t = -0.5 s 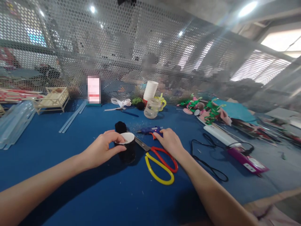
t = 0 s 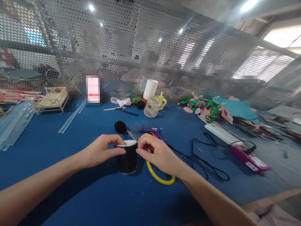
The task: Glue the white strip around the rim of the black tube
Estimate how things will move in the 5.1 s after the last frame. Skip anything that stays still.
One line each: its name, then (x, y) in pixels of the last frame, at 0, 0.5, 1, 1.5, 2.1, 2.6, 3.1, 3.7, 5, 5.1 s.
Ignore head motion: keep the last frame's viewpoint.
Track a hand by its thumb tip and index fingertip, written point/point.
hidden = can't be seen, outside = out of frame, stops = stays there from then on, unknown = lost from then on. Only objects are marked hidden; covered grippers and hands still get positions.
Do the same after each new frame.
left hand: (126, 150)/(123, 152) (125, 151)/(123, 153) (125, 150)/(125, 150) (123, 140)/(122, 143) (113, 126)/(109, 133) (120, 134)/(117, 137) (121, 134)/(116, 137) (128, 141)/(126, 139) (128, 155)/(129, 155) (129, 154)/(129, 156)
right hand: (138, 149)/(141, 152) (140, 143)/(137, 143) (139, 146)/(133, 148) (138, 147)/(134, 149) (138, 147)/(133, 149) (138, 147)/(133, 150) (138, 148)/(133, 150) (138, 149)/(132, 150) (135, 153)/(131, 156) (134, 153)/(130, 156)

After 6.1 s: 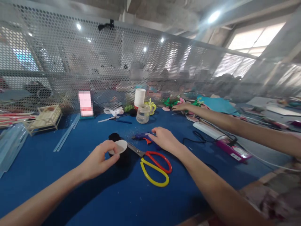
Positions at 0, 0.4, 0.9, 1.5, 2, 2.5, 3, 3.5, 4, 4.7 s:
blue hot glue gun: (147, 136) (146, 132) (144, 145) (143, 153) (143, 151) (144, 152) (145, 151) (145, 149) (144, 152) (145, 146)
right hand: (149, 136)/(149, 136) (148, 138)/(148, 133) (138, 151)/(139, 155) (139, 159)/(140, 161) (140, 157)/(140, 160) (140, 158)/(142, 162) (141, 157)/(144, 163) (141, 157)/(147, 163) (141, 157)/(145, 162) (142, 153)/(148, 160)

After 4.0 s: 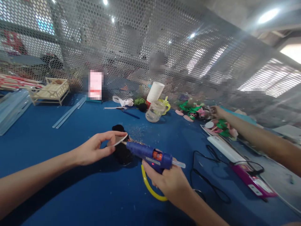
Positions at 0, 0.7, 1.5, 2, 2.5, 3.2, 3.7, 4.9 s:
black tube with white rim: (123, 149) (123, 149) (123, 150) (123, 149) (123, 149) (119, 151) (118, 154) (120, 160)
blue hot glue gun: (152, 156) (155, 150) (151, 157) (155, 148) (159, 141) stops
left hand: (119, 146)/(110, 151) (119, 147)/(110, 152) (118, 146)/(110, 152) (118, 146)/(110, 151) (118, 147)/(110, 151) (116, 146)/(109, 149) (117, 149)/(110, 153) (116, 159)/(112, 159)
right hand: (145, 160)/(148, 166) (147, 155)/(152, 164) (145, 161)/(146, 167) (146, 155)/(151, 161) (149, 149)/(151, 154) (154, 139)/(157, 144) (126, 159)/(128, 165) (136, 151)/(137, 155)

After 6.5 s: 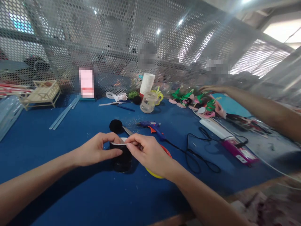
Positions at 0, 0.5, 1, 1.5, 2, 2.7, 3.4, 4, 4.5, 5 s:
black tube with white rim: (121, 154) (120, 155) (121, 141) (120, 143) (122, 138) stops
blue hot glue gun: (152, 126) (152, 126) (152, 126) (151, 126) (152, 118) (151, 125) (148, 142) (148, 142) (148, 142) (146, 144)
left hand: (122, 151)/(118, 153) (123, 145)/(120, 151) (117, 135)/(114, 139) (114, 143)/(112, 148) (116, 137)/(113, 141) (117, 136)/(113, 141) (117, 135)/(114, 140) (117, 135)/(112, 141) (117, 136)/(112, 141) (117, 136)/(110, 141)
right hand: (129, 144)/(125, 147) (125, 146)/(121, 149) (130, 152)/(130, 154) (153, 127)/(154, 127) (155, 125)/(156, 118) (147, 140)/(142, 139) (142, 148)/(146, 152) (141, 148)/(144, 151) stops

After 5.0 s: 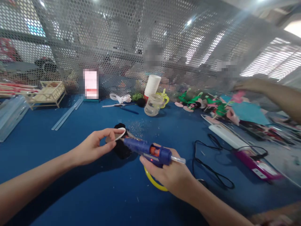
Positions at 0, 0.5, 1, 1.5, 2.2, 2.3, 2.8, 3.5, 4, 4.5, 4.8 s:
blue hot glue gun: (150, 152) (153, 148) (153, 147) (150, 152) (154, 142) (153, 144) (150, 150) (154, 141) (153, 146) (147, 152) (151, 149)
right hand: (144, 155)/(147, 159) (145, 154)/(149, 159) (145, 154)/(150, 159) (143, 158)/(144, 161) (146, 151)/(158, 159) (145, 152)/(158, 161) (142, 158)/(146, 162) (147, 149)/(154, 158) (144, 154)/(152, 159) (140, 159)/(141, 162) (143, 156)/(149, 163)

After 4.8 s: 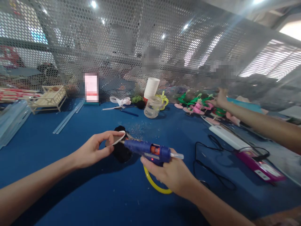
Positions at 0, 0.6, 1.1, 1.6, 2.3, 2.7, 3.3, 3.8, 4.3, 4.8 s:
black tube with white rim: (122, 147) (122, 147) (119, 155) (118, 155) (119, 159) (119, 160) (117, 157) (119, 162) (118, 163) (120, 152)
blue hot glue gun: (150, 151) (156, 133) (157, 131) (157, 137) stops
left hand: (117, 145)/(109, 150) (116, 144)/(109, 150) (115, 147)/(108, 151) (117, 148)/(110, 152) (116, 155)/(110, 159) (117, 157)/(111, 160) (120, 154)/(118, 154) (122, 152)/(121, 154) (123, 154)/(122, 158) (119, 143)/(115, 147)
right hand: (143, 158)/(149, 165) (150, 141)/(154, 148) (154, 131)/(157, 140) (121, 163)/(127, 158) (133, 151)/(135, 155) (132, 150)/(132, 151) (129, 148)/(125, 152) (131, 150)/(128, 152) (127, 153)/(122, 157) (135, 149)/(132, 139)

